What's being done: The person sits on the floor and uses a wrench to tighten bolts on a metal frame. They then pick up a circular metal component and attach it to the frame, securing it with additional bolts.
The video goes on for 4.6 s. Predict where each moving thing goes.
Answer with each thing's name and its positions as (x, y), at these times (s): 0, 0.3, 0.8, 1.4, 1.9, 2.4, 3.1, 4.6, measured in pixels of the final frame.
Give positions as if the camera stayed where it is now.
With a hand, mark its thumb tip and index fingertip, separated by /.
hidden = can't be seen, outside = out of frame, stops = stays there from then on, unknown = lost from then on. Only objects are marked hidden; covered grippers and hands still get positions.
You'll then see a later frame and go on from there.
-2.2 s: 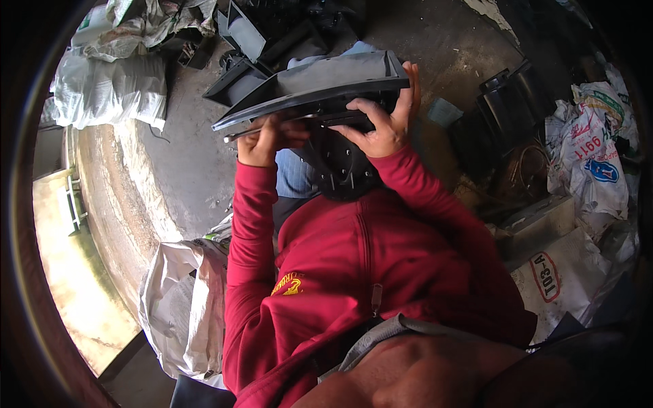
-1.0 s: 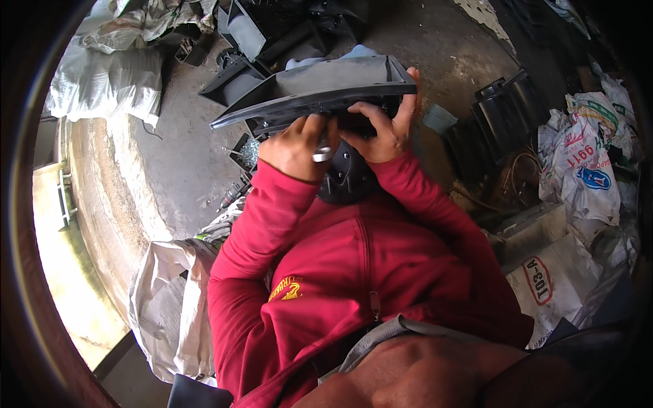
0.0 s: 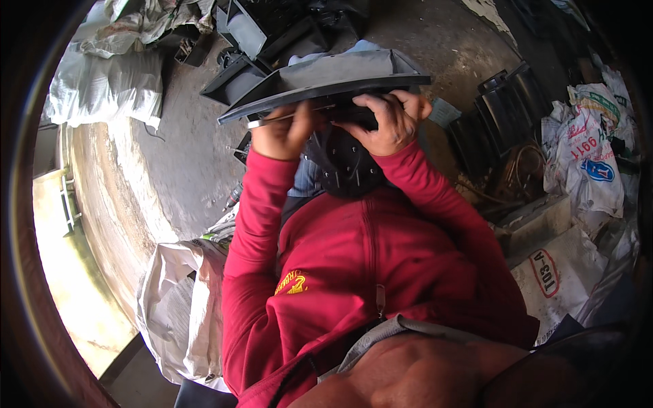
silver wrench: (284, 117) (282, 149) (278, 122) (337, 116) (313, 143) (275, 129) (265, 135) (324, 142)
left hand: (305, 108)/(309, 111) (308, 122)/(305, 118) (296, 113)/(305, 114) (329, 109)/(324, 103) (328, 120)/(323, 114) (290, 118)/(299, 113) (270, 119)/(287, 117) (336, 121)/(327, 118)
right hand: (340, 121)/(356, 100) (339, 122)/(355, 106) (340, 122)/(355, 108) (346, 122)/(357, 105) (339, 122)/(356, 107) (340, 123)/(354, 109) (326, 131)/(339, 114) (339, 126)/(351, 108)

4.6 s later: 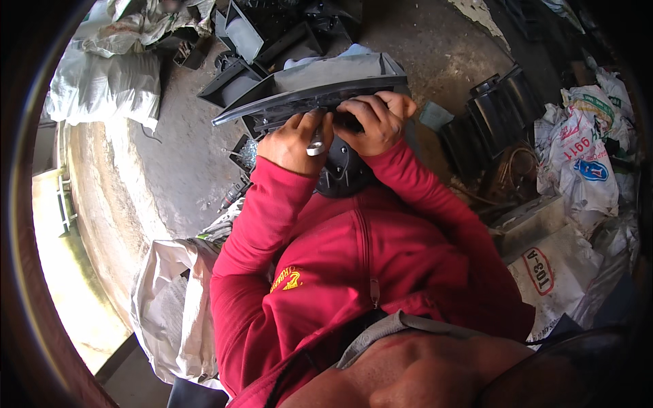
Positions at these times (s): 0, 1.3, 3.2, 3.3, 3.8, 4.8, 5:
silver wrench: (316, 141) (334, 135) (330, 138) (287, 145) (260, 150) (262, 146) (262, 142)
left hand: (328, 121)/(319, 117) (327, 115)/(321, 120) (323, 124)/(323, 118) (312, 120)/(307, 110) (288, 124)/(292, 118) (283, 121)/(299, 118) (282, 119)/(300, 116)

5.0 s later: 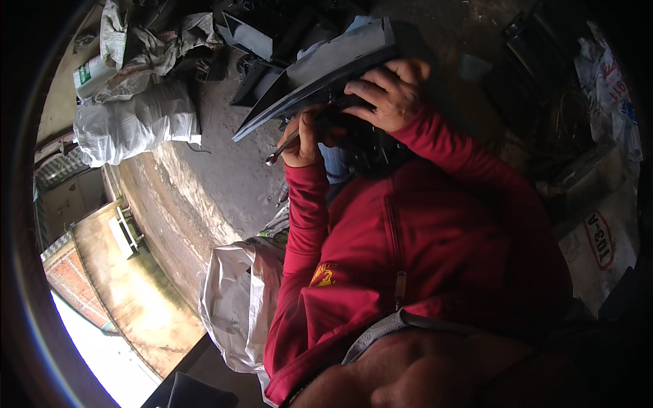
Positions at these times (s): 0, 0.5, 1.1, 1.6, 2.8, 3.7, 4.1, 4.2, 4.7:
silver wrench: (289, 142) (288, 140) (306, 153) (357, 117) (323, 113) (187, 91) (182, 78) (181, 76) (211, 97)
assembled black metal frame with gray panel: (326, 84) (327, 84) (324, 84) (340, 80) (352, 79) (209, 65) (214, 57) (211, 58) (230, 74)
left hand: (300, 115)/(321, 105) (300, 115)/(322, 106) (326, 117)/(321, 110) (354, 101)/(346, 104) (305, 102)/(303, 67) (198, 82)/(204, 89) (193, 71)/(195, 82) (190, 71)/(191, 81) (215, 96)/(210, 101)
right hand: (348, 110)/(351, 91) (348, 110)/(351, 89) (343, 110)/(348, 89) (358, 92)/(358, 82) (365, 99)/(364, 82) (386, 89)/(385, 72) (401, 87)/(403, 77) (400, 85)/(402, 76) (400, 80)/(399, 76)

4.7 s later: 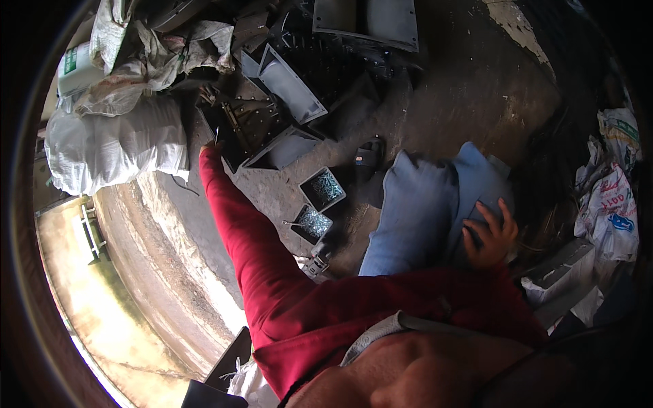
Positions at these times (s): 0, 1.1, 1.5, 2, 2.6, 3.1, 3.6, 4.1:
silver wrench: (216, 138) (294, 247) (204, 402) (279, 349) (261, 391) outside (251, 357) (381, 202)
black metal frame with flanges: hidden (555, 157) (550, 167) (418, 249) (375, 271) (387, 268) (399, 265) (396, 273)
circular metal disc with bracket: hidden hidden hidden (285, 341) (283, 343) (259, 394) (328, 365) (384, 266)
left hand: (222, 138)/(215, 141) (301, 244)/(298, 242) (233, 400)/(219, 390) (289, 347)/(279, 343) (281, 329)/(276, 328) outside/(244, 406) (288, 366)/(282, 353) (391, 230)/(380, 220)
right hand: (468, 229)/(469, 224) (545, 175)/(554, 168) (553, 153)/(561, 148) (442, 235)/(429, 220) (395, 267)/(373, 263) (423, 245)/(398, 218) (417, 245)/(397, 198) (431, 244)/(408, 195)

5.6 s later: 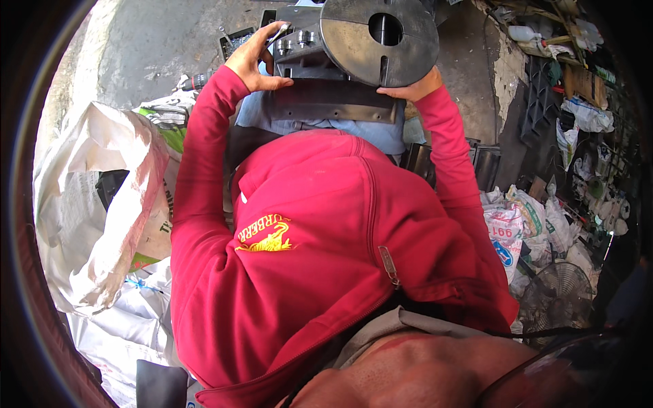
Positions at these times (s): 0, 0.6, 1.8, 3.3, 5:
silver wrench: (276, 36) (332, 130) hidden hidden hidden
black metal frame with flanges: (332, 87) (328, 73) (359, 58) (353, 62) (341, 74)
circular metal disc with bracket: (375, 39) (395, 53) (445, 130) (447, 131) (408, 85)
handful of silver bolts and nuts: hidden hidden (291, 42) hidden (222, 50)
left hand: (287, 83)/(284, 23) (322, 136)/(329, 123) (295, 45)/(295, 44) (252, 56)/(252, 58) (215, 38)/(220, 37)
right hand: (378, 90)/(400, 41) (396, 92)/(408, 53) (434, 114)/(440, 95) (433, 116)/(436, 97) (398, 100)/(414, 67)

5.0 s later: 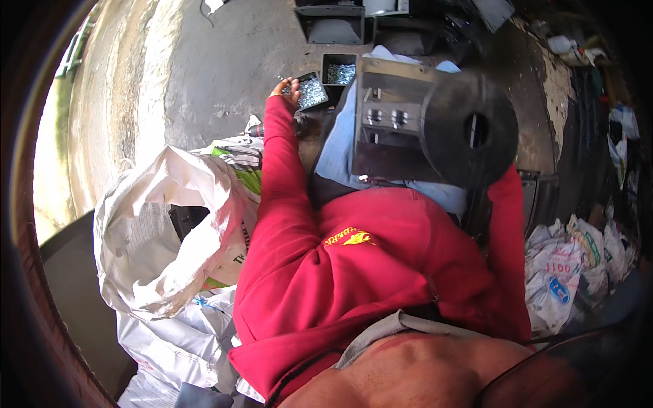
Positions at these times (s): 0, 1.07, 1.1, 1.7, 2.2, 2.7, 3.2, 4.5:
black metal frame with flanges: (403, 122) (446, 173) (446, 173) (446, 173) (446, 173) (446, 173) (446, 173) (411, 145)
handful of silver bolts and nuts: (288, 90) hidden hidden (408, 170) (401, 173) (401, 171) hidden (367, 171)
left hand: (279, 79)/(284, 78) (384, 176)/(383, 184) (400, 183)/(396, 188) (389, 172)/(401, 159) (382, 175)/(397, 168) (383, 179)/(400, 173) (394, 186)/(406, 178) (345, 152)/(349, 147)
right hand: (459, 139)/(470, 104) (487, 162)/(493, 137) (494, 168)/(483, 151) (418, 144)/(387, 144) (401, 150)/(375, 147) (403, 144)/(376, 143) (407, 139)/(371, 147) (378, 134)/(371, 136)

